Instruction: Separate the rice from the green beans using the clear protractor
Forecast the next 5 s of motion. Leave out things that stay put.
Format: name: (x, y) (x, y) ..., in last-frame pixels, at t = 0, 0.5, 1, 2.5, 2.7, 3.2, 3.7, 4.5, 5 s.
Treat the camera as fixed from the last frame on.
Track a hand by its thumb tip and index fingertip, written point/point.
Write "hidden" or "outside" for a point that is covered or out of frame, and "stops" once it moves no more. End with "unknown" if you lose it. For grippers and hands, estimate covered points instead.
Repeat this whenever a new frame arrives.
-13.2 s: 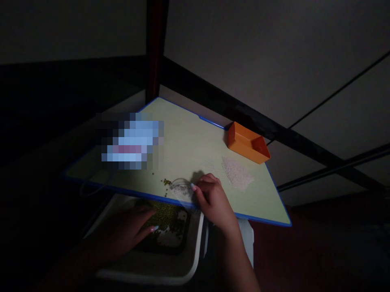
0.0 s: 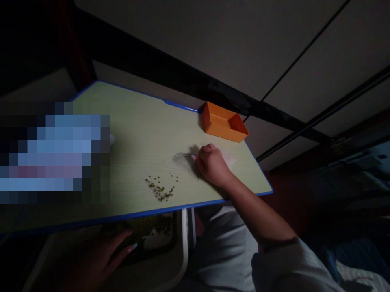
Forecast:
clear plastic protractor: (186, 163) (210, 156) (174, 155) (194, 192) (192, 192) (189, 189) (187, 188) (186, 190) (185, 196)
small cluster of green beans: (160, 189) (160, 189) (160, 189) (160, 189) (160, 189) (155, 199) stops
right hand: (193, 158)/(196, 165) (215, 151)/(215, 160) (181, 150)/(184, 156) (204, 187)/(208, 195) (203, 184)/(208, 193) (196, 182)/(205, 191) (194, 180)/(205, 189) (193, 182)/(203, 190) (193, 189)/(203, 196)

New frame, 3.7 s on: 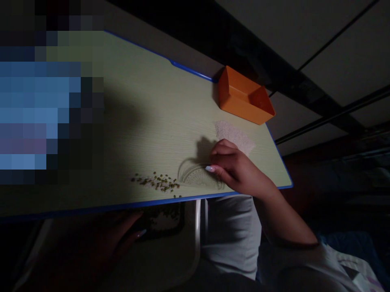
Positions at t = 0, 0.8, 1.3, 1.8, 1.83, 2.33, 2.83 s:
clear plastic protractor: (197, 176) (195, 178) (194, 186) (188, 191) (191, 190) (196, 180) (199, 173)
right hand: (206, 168)/(218, 179) (205, 170)/(216, 180) (205, 178)/(215, 187) (201, 184)/(214, 193) (202, 184)/(214, 193) (206, 174)/(213, 187) (210, 166)/(216, 180)

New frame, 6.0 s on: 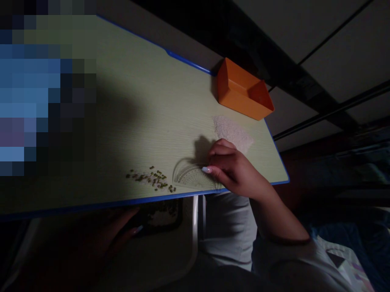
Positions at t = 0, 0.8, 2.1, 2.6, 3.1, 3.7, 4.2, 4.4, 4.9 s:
clear plastic protractor: (191, 176) (189, 184) (192, 180) (187, 180) (188, 183) (185, 184) (202, 163) (207, 159) (186, 173)
right hand: (203, 169)/(216, 180) (201, 180)/(215, 188) (205, 173)/(216, 185) (199, 173)/(212, 185) (199, 178)/(215, 188) (198, 179)/(210, 190) (216, 157)/(221, 172) (220, 153)/(225, 169) (197, 168)/(210, 180)

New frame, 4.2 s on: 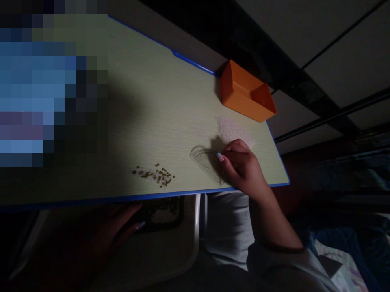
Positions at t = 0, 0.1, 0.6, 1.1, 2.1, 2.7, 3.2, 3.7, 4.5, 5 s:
clear plastic protractor: (205, 162) (210, 159) (190, 171) (190, 182) (191, 181) (193, 166) (186, 179) (192, 181) (186, 186) (193, 179)
right hand: (219, 157)/(224, 172) (223, 153)/(227, 169) (201, 167)/(213, 179) (201, 178)/(216, 188) (204, 177)/(214, 189) (205, 159)/(213, 174) (199, 171)/(211, 182) (204, 177)/(216, 188) (199, 181)/(212, 193) (206, 173)/(212, 184)

